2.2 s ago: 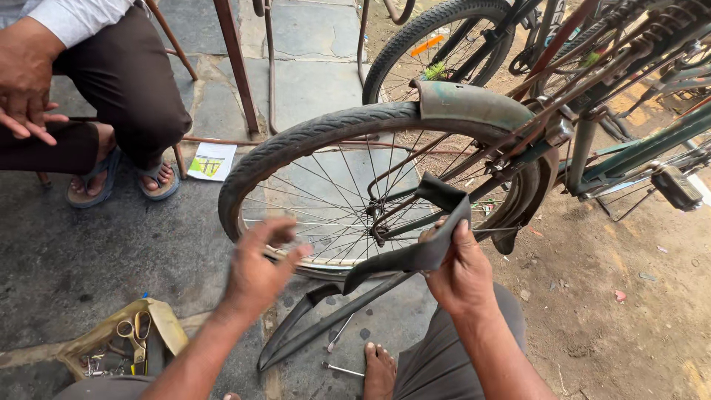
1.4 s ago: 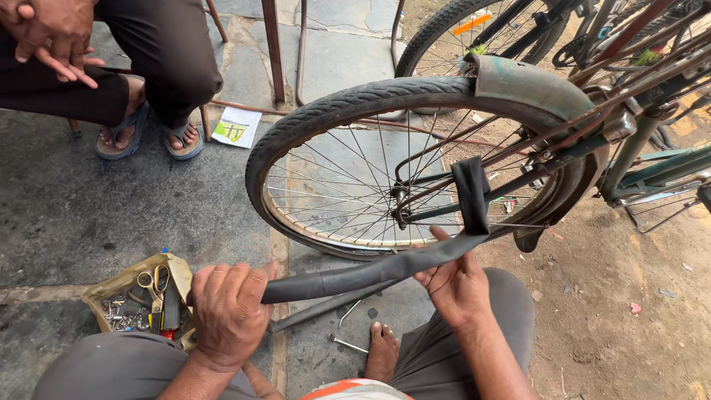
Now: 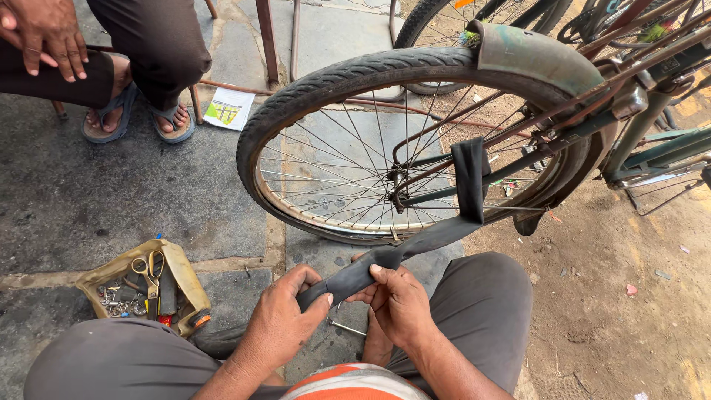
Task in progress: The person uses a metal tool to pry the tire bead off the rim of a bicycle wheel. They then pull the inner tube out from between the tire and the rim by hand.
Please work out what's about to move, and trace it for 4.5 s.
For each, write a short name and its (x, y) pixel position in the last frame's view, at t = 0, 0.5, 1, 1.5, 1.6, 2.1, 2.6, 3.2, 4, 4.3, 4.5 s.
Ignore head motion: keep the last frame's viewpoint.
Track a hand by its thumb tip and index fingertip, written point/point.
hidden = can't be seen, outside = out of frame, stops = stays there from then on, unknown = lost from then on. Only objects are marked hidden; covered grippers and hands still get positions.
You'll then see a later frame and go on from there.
black rubber inner tube: (355, 278) (354, 278) (413, 221) (423, 148) (431, 132) (364, 120) (370, 137) (376, 139) (318, 157) (300, 155) (302, 155)
left hand: (329, 297)/(318, 291) (293, 275)/(312, 252) (393, 287)/(375, 229) (405, 149)/(384, 146) (399, 125)/(382, 139) (164, 130)/(179, 147) (256, 150)/(212, 112) (266, 163)/(246, 143) (281, 187)/(258, 178) (259, 188)/(254, 169) (260, 184)/(256, 163)
right hand: (379, 268)/(358, 262) (366, 270)/(351, 266) (336, 310)/(343, 298) (469, 199)/(498, 185) (474, 197)/(504, 188) (573, 188)/(598, 181) (404, 215)/(404, 218) (393, 201)/(397, 205) (270, 288)/(268, 283) (289, 284)/(289, 280) (290, 279)/(290, 276)

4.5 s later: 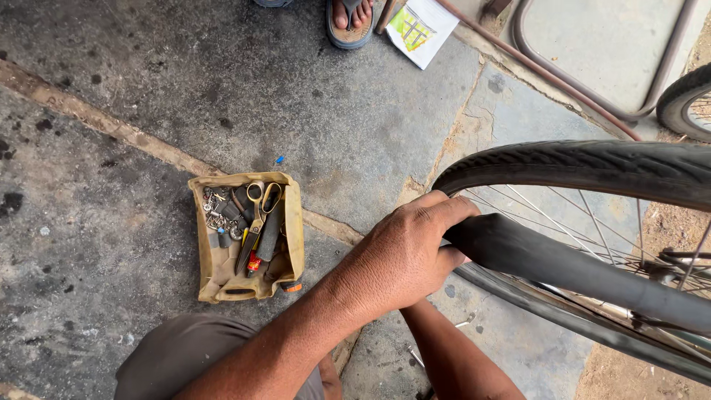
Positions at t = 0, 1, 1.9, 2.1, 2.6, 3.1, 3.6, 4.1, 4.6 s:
black rubber inner tube: (578, 272) (623, 284) (643, 316) (637, 322) (616, 294) (618, 307) (605, 303) (597, 301) (599, 270)
left hand: (465, 258)/(470, 214) (476, 349)/(468, 349) outside/(483, 394) outside/(493, 385) (487, 378)/(477, 357) outside/(481, 368) (502, 397)/(481, 349) (498, 380)/(481, 343) (507, 386)/(487, 336)
right hand: (374, 265)/(375, 260) (506, 371)/(503, 352) outside outside outside/(492, 377) outside/(489, 390) outside/(487, 396) (492, 397)/(492, 371) (479, 334)/(459, 347)

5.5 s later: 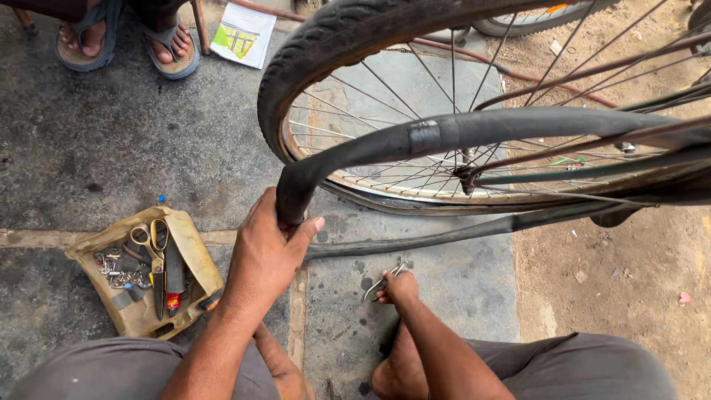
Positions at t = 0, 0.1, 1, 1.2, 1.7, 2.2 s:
black rubber inner tube: (422, 137) (432, 145) (413, 142) (403, 123) (485, 67) (509, 106)
left hand: (318, 222)/(291, 209) (315, 223)/(294, 205) (285, 192)/(273, 165) (260, 173)/(240, 154) (317, 121)/(275, 101) (375, 160)/(361, 114)
right hand: (383, 272)/(382, 286) (382, 273)/(384, 288) (382, 269)/(385, 254) (643, 201)/(676, 202) (616, 193)/(651, 181) (597, 219)/(622, 206)

